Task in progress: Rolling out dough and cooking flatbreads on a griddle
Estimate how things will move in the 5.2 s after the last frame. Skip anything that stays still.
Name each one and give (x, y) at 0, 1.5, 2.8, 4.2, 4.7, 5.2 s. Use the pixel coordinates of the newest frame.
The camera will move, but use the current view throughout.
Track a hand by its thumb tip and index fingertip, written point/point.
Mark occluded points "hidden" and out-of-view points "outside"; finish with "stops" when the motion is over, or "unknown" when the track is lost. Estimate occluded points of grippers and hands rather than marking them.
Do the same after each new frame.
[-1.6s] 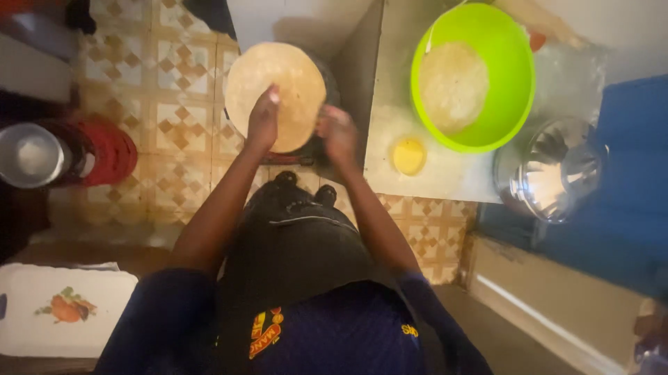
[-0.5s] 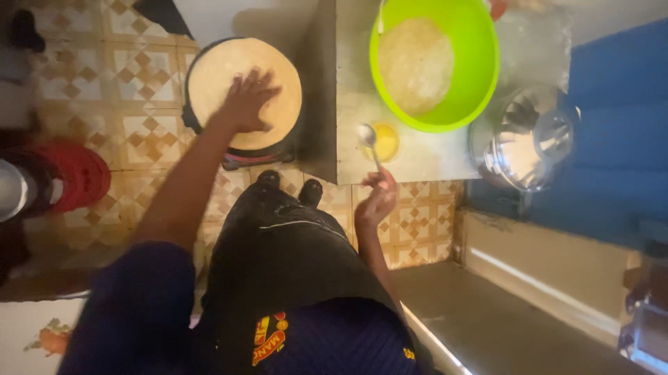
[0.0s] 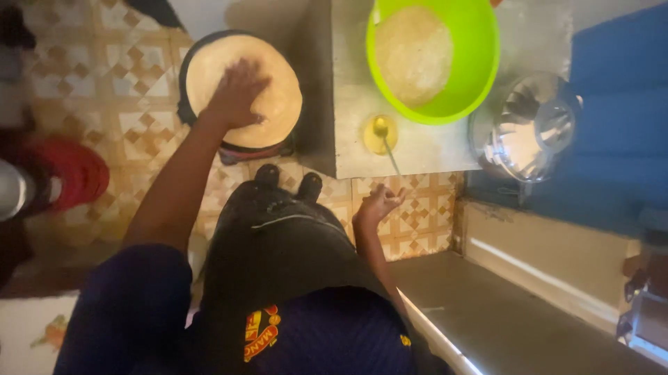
stack of round flatbreads: (244, 92) (225, 100) (235, 93) (231, 94) (235, 98) (237, 92)
metal spoon: (388, 148) (301, 90) (319, 133) (373, 145) stops
left hand: (266, 121)/(267, 75) (226, 130)/(229, 94) (274, 112)/(245, 70) (150, 202)/(154, 183) (129, 295)/(131, 285) (189, 280)/(190, 276)
right hand: (383, 186)/(406, 190) (315, 101)/(315, 91) (334, 145)/(326, 142) (246, 134)/(238, 96) (213, 118)/(200, 87) (211, 97)/(207, 65)

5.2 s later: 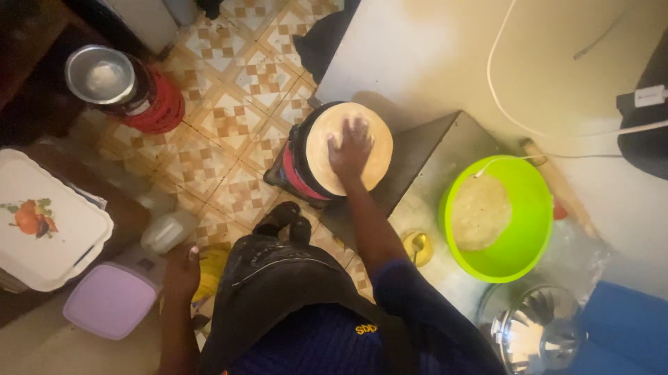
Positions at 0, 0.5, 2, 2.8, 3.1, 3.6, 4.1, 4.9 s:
metal spoon: (416, 251) (416, 251) (416, 251) (416, 251) (416, 251) (416, 251) (428, 272) (426, 270)
left hand: (195, 250)/(195, 247) (207, 258)/(205, 250) (220, 263)/(213, 258) (219, 253)/(213, 244) (233, 232)/(230, 224) (348, 173)/(350, 148) (339, 170)/(352, 151) (340, 177)/(349, 152)
right hand: (329, 138)/(345, 119) (325, 133)/(346, 117) (323, 142)/(337, 122) (330, 142)/(352, 127) (326, 146)/(351, 129) (425, 273)/(441, 285) (405, 285)/(405, 289) (407, 285)/(407, 282)

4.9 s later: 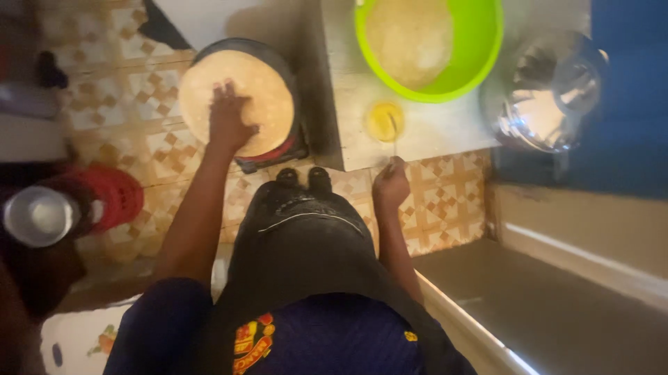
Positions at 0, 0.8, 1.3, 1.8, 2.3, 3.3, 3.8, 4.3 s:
stack of round flatbreads: (236, 103) (226, 94) (208, 103) (238, 100) (229, 95) (237, 90) (241, 87) (243, 86)
metal spoon: (395, 136) hidden hidden (320, 124) (280, 102) (271, 146) (278, 139) (268, 142)
left hand: (258, 126)/(244, 97) (236, 101)/(228, 92) (205, 104)/(217, 98) (260, 122)/(245, 77) (244, 93)/(233, 80) (65, 224)/(59, 216) (172, 190)/(174, 182) (232, 129)/(239, 128)
right hand: (393, 161)/(393, 159) (277, 121)/(283, 116) (257, 152)/(267, 157) (330, 138)/(324, 137) (285, 103)/(286, 111) (289, 157)/(285, 159) (283, 146)/(274, 142) (279, 149)/(271, 149)

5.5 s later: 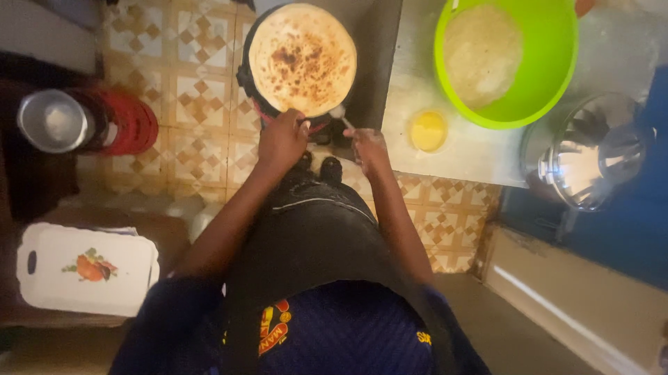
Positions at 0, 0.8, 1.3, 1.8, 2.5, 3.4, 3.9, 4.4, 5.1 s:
stack of round flatbreads: (303, 59) (304, 63) (302, 62) (299, 57) (305, 56) (300, 62) (301, 62) (300, 66) (286, 65)
metal spoon: (345, 121) (347, 126) (344, 115) (338, 99) hidden (386, 123) (447, 158) (439, 144) (395, 106)
left hand: (306, 126)/(302, 120) (305, 125)/(304, 114) (305, 124)/(302, 111) (315, 98)/(315, 83) (194, 187)/(193, 186) (306, 116)/(303, 100) (314, 105)/(312, 59) (322, 96)/(304, 50) (265, 129)/(275, 126)
right hand: (356, 135)/(346, 134) (360, 135)/(350, 140) (352, 124)/(342, 125) (343, 105)/(337, 106) (343, 59)/(350, 76) (387, 147)/(378, 143) (444, 176)/(445, 168) (454, 161)/(450, 155) (419, 122)/(413, 116)

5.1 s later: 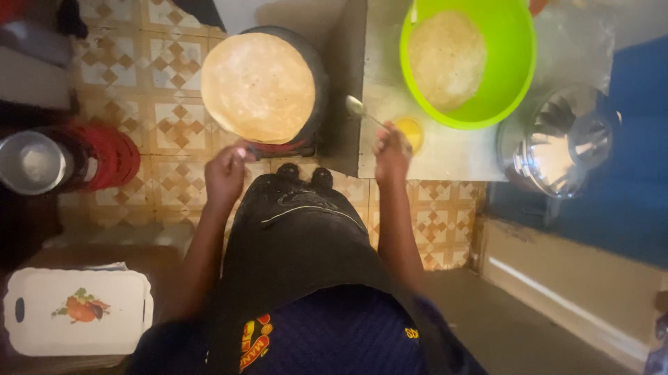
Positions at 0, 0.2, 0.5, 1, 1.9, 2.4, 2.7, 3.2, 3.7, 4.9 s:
stack of round flatbreads: (259, 87) (259, 87) (259, 87) (249, 81) (276, 85) (266, 93) (262, 91) (260, 89) (259, 88) (258, 82)
metal spoon: (368, 116) (337, 85) (331, 70) (359, 96) (411, 144) (414, 151) (418, 150) (365, 103) (330, 67) (324, 103)
left hand: (242, 152)/(251, 148) (240, 156)/(248, 153) (239, 150)/(243, 152) (241, 80)/(254, 73) (295, 113)/(278, 68) (268, 125)/(264, 75) (275, 115)/(259, 79) (267, 115)/(262, 88) (231, 163)/(230, 153) (285, 57)/(294, 50)
right hand: (394, 129)/(387, 123) (357, 91)/(351, 86) (343, 78)/(341, 71) (291, 104)/(287, 104) (416, 166)/(415, 152) (429, 171)/(428, 161) (434, 173)/(432, 161) (393, 124)/(386, 112) (344, 76)/(341, 66) (341, 100)/(331, 98)

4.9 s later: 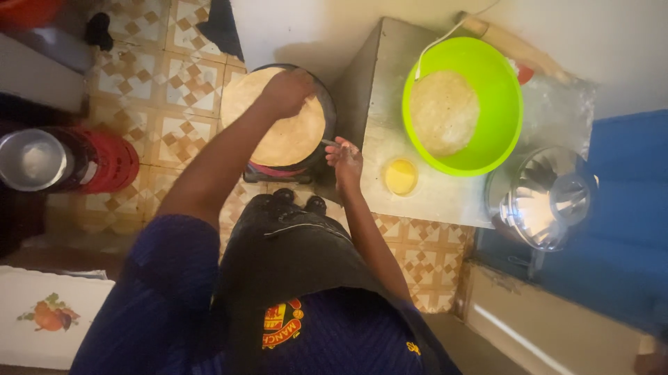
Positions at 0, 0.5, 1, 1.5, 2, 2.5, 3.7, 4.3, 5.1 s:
stack of round flatbreads: (272, 117) (258, 108) (277, 111) (292, 111) (277, 113) (272, 118) (257, 110) (265, 115) (279, 112)
metal spoon: (330, 143) (360, 159) (392, 177) (426, 196) (418, 195) (350, 131) (281, 137) (290, 143) (384, 168)
left hand: (300, 98)/(309, 94) (255, 119)/(268, 112) (302, 114)/(302, 108) (295, 147)/(302, 100) (286, 144)/(289, 106) (272, 146)/(283, 114) (271, 117)/(279, 118) (277, 111)/(278, 113) (307, 138)/(288, 96)
right hand: (346, 142)/(337, 138) (291, 146)/(291, 142) (314, 156)/(309, 153) (431, 216)/(434, 207) (430, 220)/(426, 210) (370, 143)/(365, 136) (268, 154)/(268, 137) (286, 152)/(288, 141) (390, 193)/(387, 179)

